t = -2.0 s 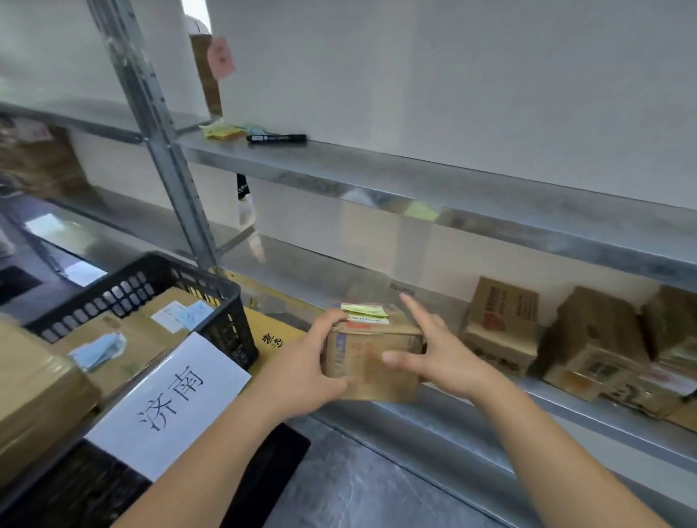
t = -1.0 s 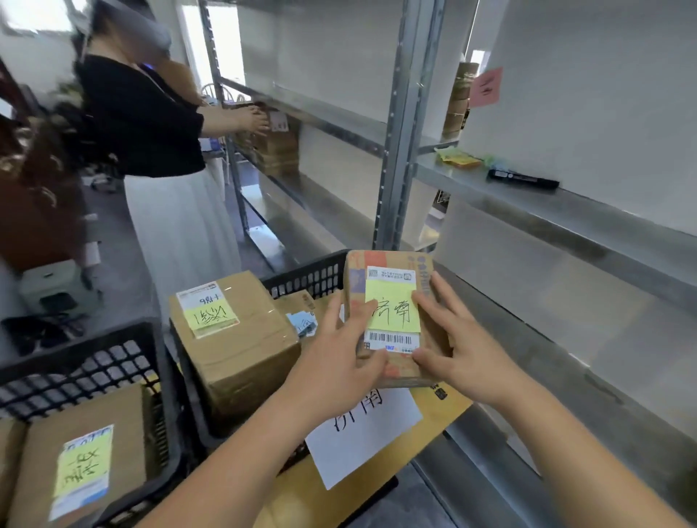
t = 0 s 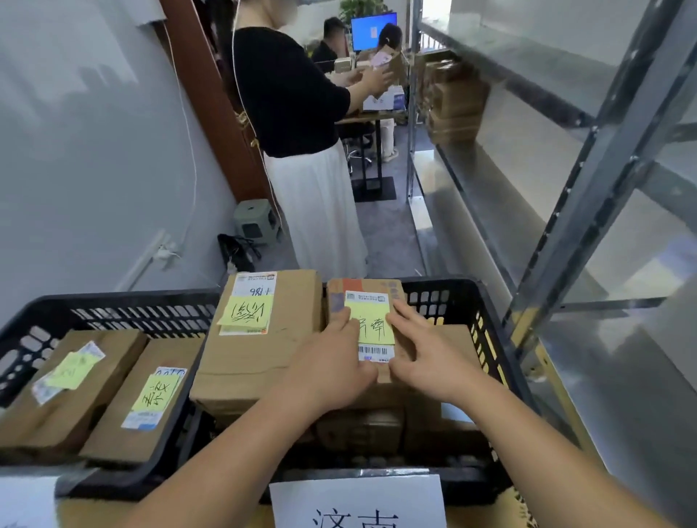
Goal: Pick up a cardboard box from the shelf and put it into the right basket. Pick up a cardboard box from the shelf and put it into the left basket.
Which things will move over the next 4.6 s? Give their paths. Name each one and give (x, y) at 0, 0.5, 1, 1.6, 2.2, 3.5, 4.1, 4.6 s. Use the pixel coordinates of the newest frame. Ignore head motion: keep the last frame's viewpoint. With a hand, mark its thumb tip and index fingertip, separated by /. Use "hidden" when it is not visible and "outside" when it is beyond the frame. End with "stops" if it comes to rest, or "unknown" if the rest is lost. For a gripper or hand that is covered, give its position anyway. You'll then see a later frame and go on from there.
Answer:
cardboard box with red and blue tape and yellow note: (368, 332) (358, 327) (354, 326) (359, 327) stops
left hand: (373, 360)/(360, 319) (362, 357)/(341, 315) (355, 363)/(358, 338) (464, 486)/(490, 371) unknown
right hand: (391, 361)/(384, 305) (372, 358)/(372, 304) (369, 359)/(370, 306) (519, 492)/(577, 425) unknown

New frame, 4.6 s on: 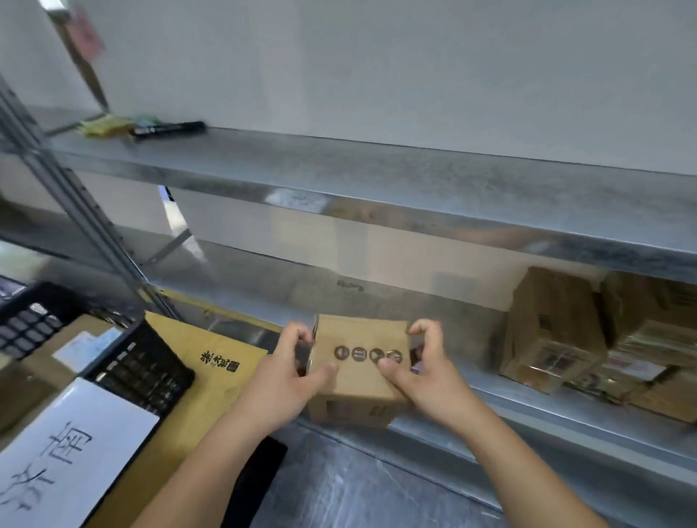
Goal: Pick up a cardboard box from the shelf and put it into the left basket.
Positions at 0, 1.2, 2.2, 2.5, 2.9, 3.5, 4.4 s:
cardboard box with red heart logo and yellow note: (359, 368) (12, 405) hidden hidden hidden hidden hidden
left hand: (334, 366)/(315, 344) outside unknown
right hand: (379, 362)/(404, 334) (3, 461)/outside unknown

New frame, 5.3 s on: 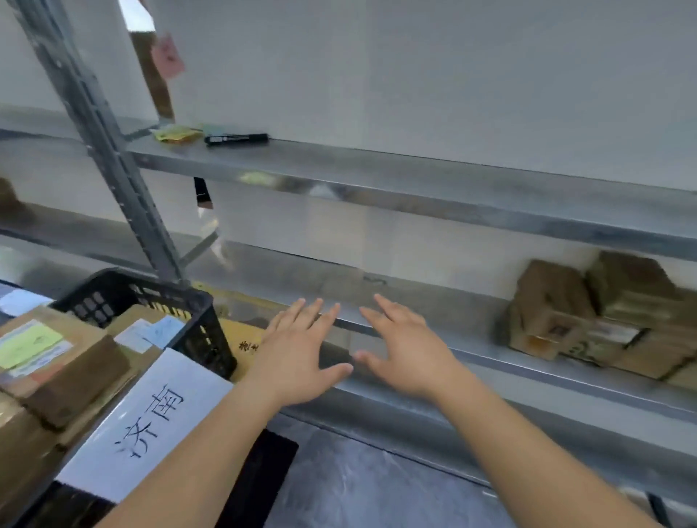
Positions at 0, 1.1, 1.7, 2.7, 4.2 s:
narrow cardboard box with pale blue note: (553, 299) (604, 281) (593, 297) (541, 275) hidden
left hand: (352, 361)/(337, 297) (558, 320)/(573, 282) (560, 337)/(542, 283) (506, 335)/(500, 277) outside
right hand: (355, 352)/(362, 305) (565, 316)/(578, 302) (566, 340)/(593, 284) (510, 329)/(524, 267) outside

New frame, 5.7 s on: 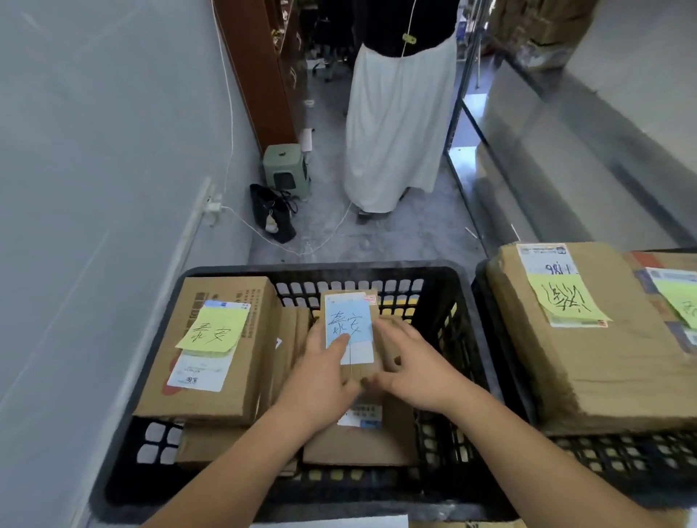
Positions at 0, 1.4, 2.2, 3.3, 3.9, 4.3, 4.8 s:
narrow cardboard box with pale blue note: (351, 337) (330, 343) stops
left hand: (360, 378)/(347, 328) outside/(605, 422) unknown
right hand: (367, 378)/(371, 311) outside/(685, 506) unknown

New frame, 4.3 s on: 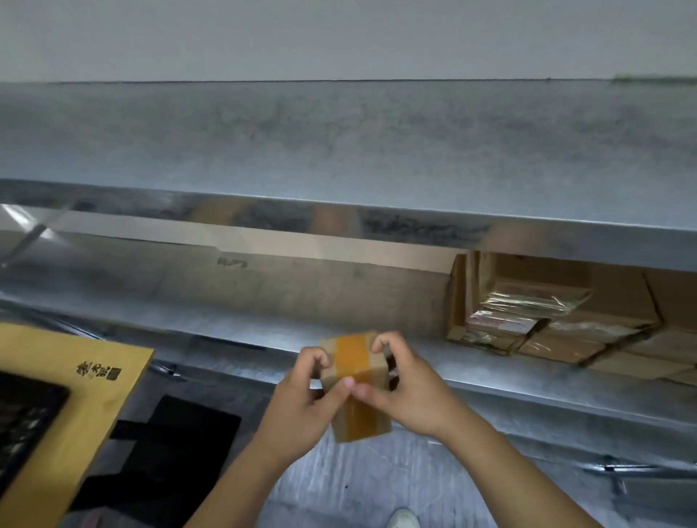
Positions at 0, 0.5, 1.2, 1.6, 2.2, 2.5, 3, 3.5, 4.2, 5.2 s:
small cardboard box with orange tape and yellow note: (355, 385) (117, 524) hidden hidden hidden hidden hidden outside outside hidden
left hand: (351, 381)/(330, 370) outside/(138, 451) outside unknown
right hand: (352, 387)/(374, 356) (213, 524)/(211, 391) outside unknown

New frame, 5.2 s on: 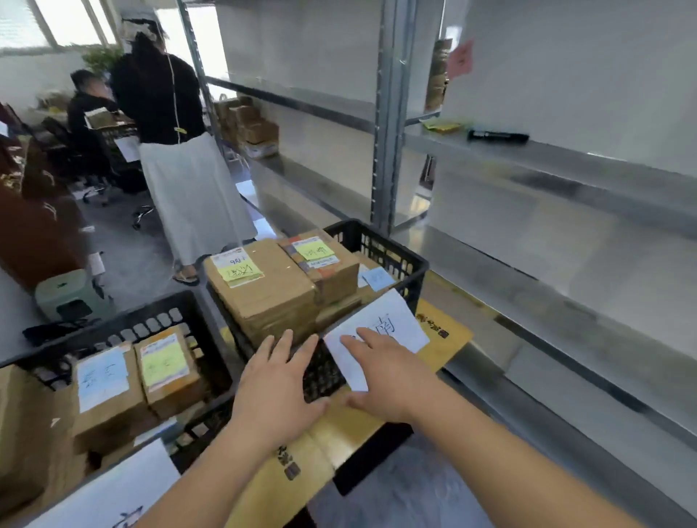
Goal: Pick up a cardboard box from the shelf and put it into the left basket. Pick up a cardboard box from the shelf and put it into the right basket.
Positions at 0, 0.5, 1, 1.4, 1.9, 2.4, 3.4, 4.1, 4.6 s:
small cardboard box with bright blue note: hidden outside outside outside outside outside outside (464, 432) (436, 280)
left hand: (336, 391)/(313, 324) (613, 453)/(594, 370) outside outside outside outside outside (486, 482)/(448, 425) (460, 298)/(426, 262)
right hand: (338, 395)/(340, 328) (633, 460)/(642, 392) outside outside outside outside outside (498, 485)/(482, 395) (456, 299)/(445, 254)

